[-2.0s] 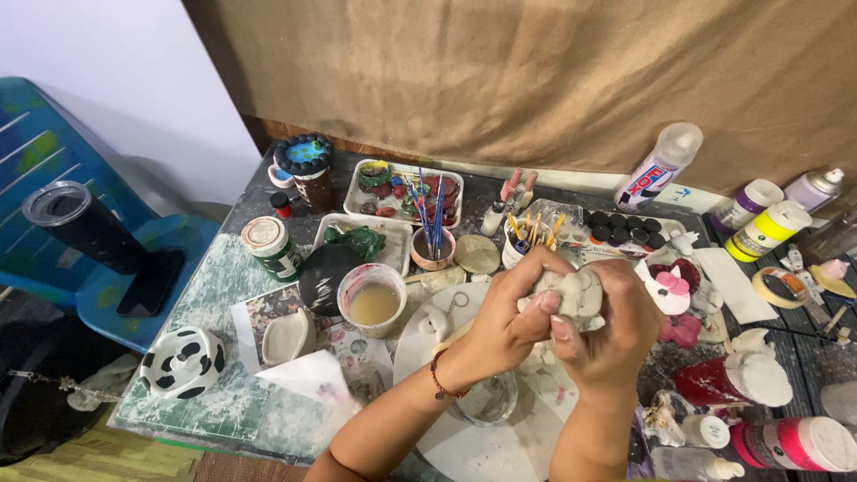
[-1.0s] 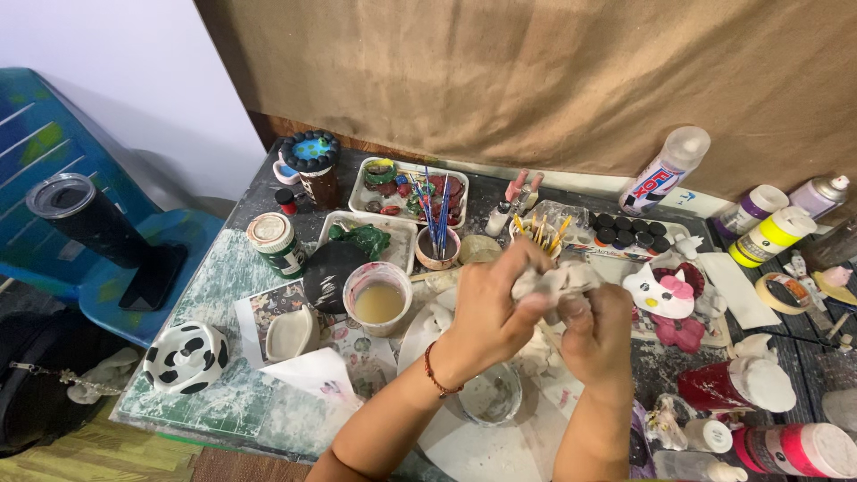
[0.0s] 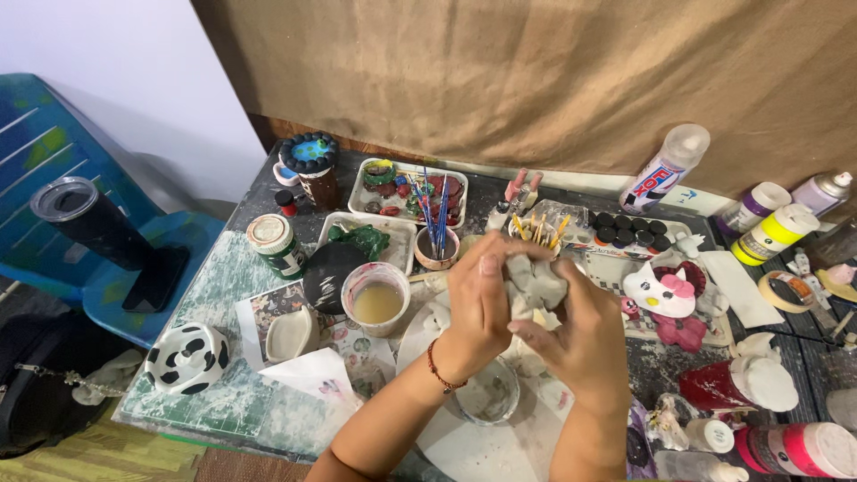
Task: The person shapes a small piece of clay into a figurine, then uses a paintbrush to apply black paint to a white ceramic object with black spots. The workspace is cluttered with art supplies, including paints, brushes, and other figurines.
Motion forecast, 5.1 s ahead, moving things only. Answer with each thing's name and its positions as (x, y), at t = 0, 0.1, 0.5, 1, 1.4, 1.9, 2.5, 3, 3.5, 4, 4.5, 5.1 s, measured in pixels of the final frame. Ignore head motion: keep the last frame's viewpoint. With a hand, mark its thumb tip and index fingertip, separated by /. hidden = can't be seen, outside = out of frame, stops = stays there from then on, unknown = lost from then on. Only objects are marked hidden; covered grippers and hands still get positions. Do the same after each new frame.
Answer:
lump of gray clay: (534, 284) (532, 293) (541, 314) (574, 282) (570, 305) (556, 296) (569, 280) (577, 259) (599, 266) (615, 282) (603, 290) (576, 257)
left hand: (491, 258)/(541, 257) (488, 267)/(532, 264) (502, 262)/(512, 286) (555, 293)/(527, 256) (566, 327)/(559, 318) (554, 311)/(542, 314) (550, 288)/(558, 271) (533, 286)/(569, 203) (511, 259)/(573, 191) (601, 329)/(555, 287) (598, 332)/(581, 264) (562, 267)/(554, 244)
right hand: (503, 328)/(543, 270) (504, 331)/(541, 266) (526, 319)/(531, 317) (615, 299)/(572, 280) (594, 329)/(567, 289) (571, 306)/(564, 297) (597, 292)/(579, 283) (595, 263)/(594, 238) (583, 263)/(580, 262) (593, 284)/(618, 276) (685, 350)/(587, 212) (636, 353)/(635, 212)

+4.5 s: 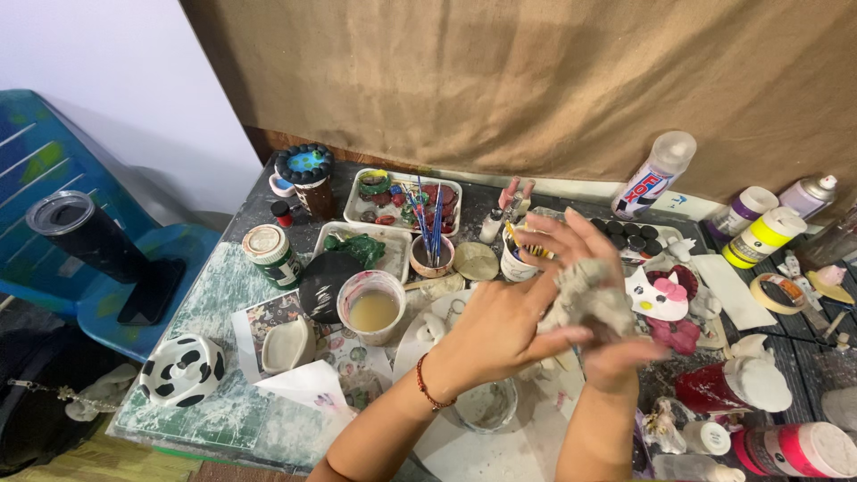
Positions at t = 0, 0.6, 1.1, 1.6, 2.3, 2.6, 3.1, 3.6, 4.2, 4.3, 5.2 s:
lump of gray clay: (589, 297) (563, 265) (552, 278) (566, 288) (546, 274) (524, 266) (531, 298) (547, 274) (590, 303) (595, 314) (599, 293)
left hand: (586, 340)/(568, 272) (549, 275)/(541, 253) (562, 317)/(562, 271) (555, 324)/(565, 300) (541, 275)/(550, 299) (524, 252)/(535, 288) (527, 289)/(535, 273) (550, 310)/(556, 251) (556, 316)/(544, 311) (561, 320)/(545, 315) (573, 330)/(560, 277)
right hand: (668, 355)/(571, 221) (619, 360)/(617, 220) (657, 304)/(568, 217) (578, 300)/(574, 256) (633, 366)/(576, 244) (581, 323)/(549, 240) (545, 337)/(530, 255) (567, 288)/(565, 245) (599, 314)/(593, 283) (607, 322)/(604, 290) (621, 311)/(623, 259)

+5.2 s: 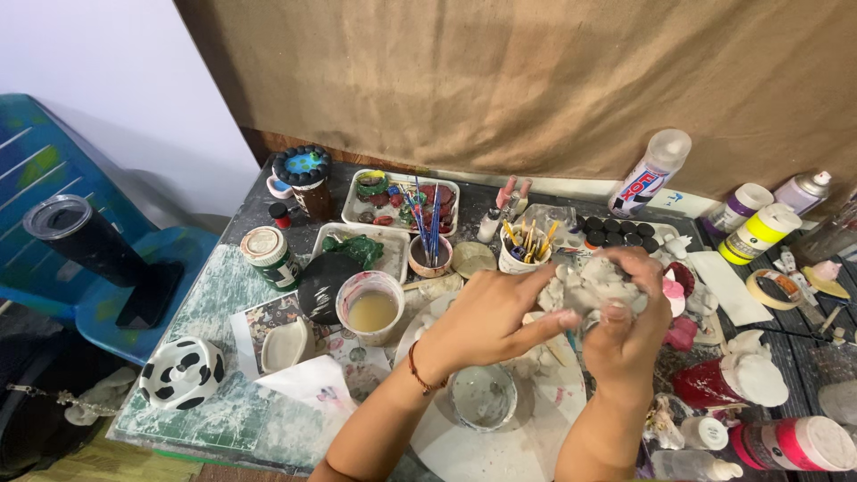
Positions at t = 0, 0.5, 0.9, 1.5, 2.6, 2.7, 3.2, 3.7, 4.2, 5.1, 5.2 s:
lump of gray clay: (595, 289) (600, 280) (569, 286) (558, 278) (645, 271) (655, 298) (580, 274) (503, 289) (521, 316) (538, 302) (536, 302)
left hand: (570, 326)/(557, 274) (579, 336)/(560, 292) (571, 331)/(549, 261) (565, 304)/(560, 290) (504, 239)/(523, 215) (509, 244)/(535, 227) (508, 222)/(573, 239) (494, 229)/(479, 287) (535, 275)/(527, 310) (536, 285)/(563, 252) (538, 289)/(565, 256)
right hand: (616, 307)/(618, 255) (658, 292)/(612, 247) (595, 298)/(572, 265) (507, 347)/(580, 253) (697, 249)/(663, 232) (723, 260)/(670, 295) (594, 335)/(571, 261) (614, 323)/(564, 288) (595, 300)/(577, 280) (632, 309)/(613, 264) (629, 312)/(612, 264)

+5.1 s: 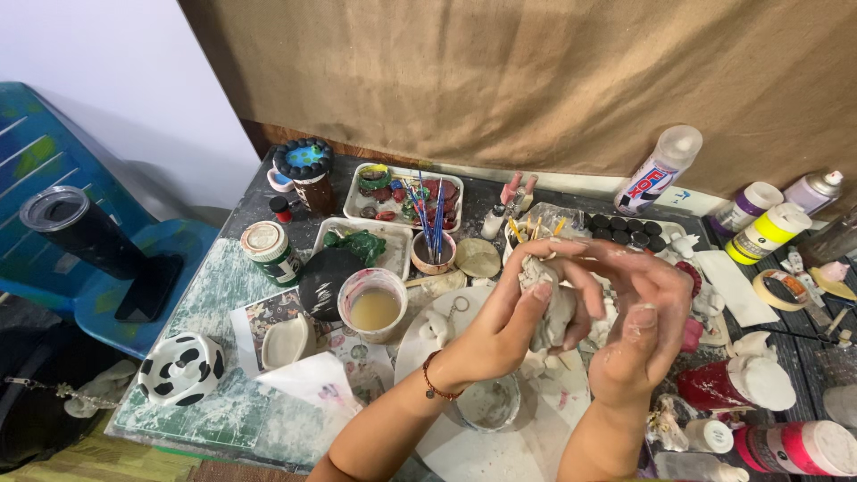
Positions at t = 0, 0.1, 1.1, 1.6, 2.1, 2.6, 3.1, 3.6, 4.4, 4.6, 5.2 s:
lump of gray clay: (546, 303) (544, 302) (568, 295) (565, 304) (561, 285) (584, 300) (580, 277) (555, 291) (563, 300) (560, 282) (537, 271)
left hand: (545, 285)/(573, 252) (547, 289)/(575, 256) (578, 307)/(570, 302) (562, 310)/(556, 312) (565, 310)/(571, 289) (575, 321)/(576, 301) (564, 276)/(559, 299) (581, 327)/(580, 295) (569, 303)/(561, 305) (570, 296)/(570, 282) (565, 309)/(552, 271)
right hand: (644, 311)/(623, 265) (641, 314)/(622, 265) (576, 305)/(564, 292) (585, 305)/(594, 296) (593, 293)/(580, 253) (616, 283)/(606, 272) (647, 299)/(608, 265) (644, 312)/(640, 207) (590, 301)/(574, 304) (588, 276)/(571, 284) (583, 340)/(570, 215)

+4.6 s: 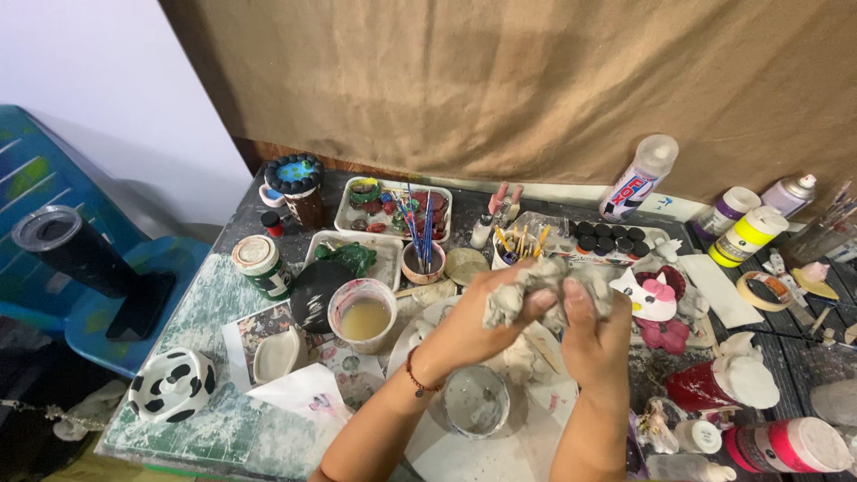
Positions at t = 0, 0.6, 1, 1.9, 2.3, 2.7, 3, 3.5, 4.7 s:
lump of gray clay: (546, 287) (522, 276) (528, 283) (630, 310) (580, 306) (474, 281) (478, 304) (502, 313) (473, 295)
left hand: (554, 300)/(555, 286) (551, 312)/(538, 276) (537, 306)/(534, 295) (539, 280)/(539, 265) (526, 256)/(566, 239) (468, 222)/(470, 256) (468, 238)/(459, 296) (439, 247)/(502, 227) (469, 240)/(466, 281)
right hand: (573, 280)/(557, 288) (564, 341)/(551, 221) (629, 358)/(586, 217) (700, 266)/(646, 286) (642, 296)/(601, 293) (578, 313)/(570, 217) (531, 306)/(505, 237) (454, 360)/(489, 255) (592, 330)/(534, 250)

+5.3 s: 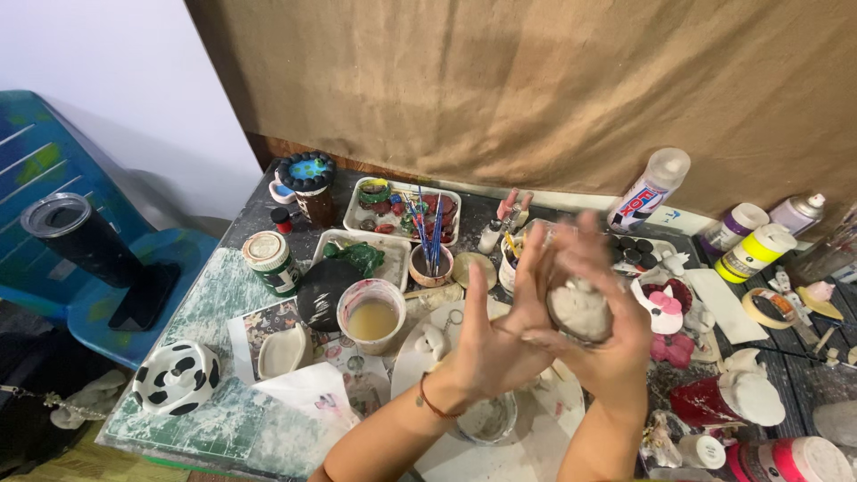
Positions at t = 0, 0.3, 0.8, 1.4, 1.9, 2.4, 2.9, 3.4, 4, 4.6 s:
lump of gray clay: (580, 308) (664, 325) (525, 278) (513, 287) (655, 353) (589, 303) (565, 302) (574, 326) (575, 318) (584, 323)
left hand: (467, 268)/(539, 227) (463, 236)/(525, 200) (476, 245)/(537, 230) (467, 229)/(501, 270) (493, 260)/(587, 231) (585, 314)/(575, 266) (560, 299)/(549, 305) (561, 303)/(552, 317) (566, 346)/(572, 326) (569, 350)/(563, 349)
right hand: (527, 319)/(567, 265) (714, 308)/(662, 324) (605, 356)/(542, 266) (493, 360)/(529, 261) (796, 355)/(686, 361) (655, 332)/(619, 301) (567, 299)/(559, 296) (587, 313)/(570, 325) (589, 319)/(578, 333) (588, 319)/(587, 338)

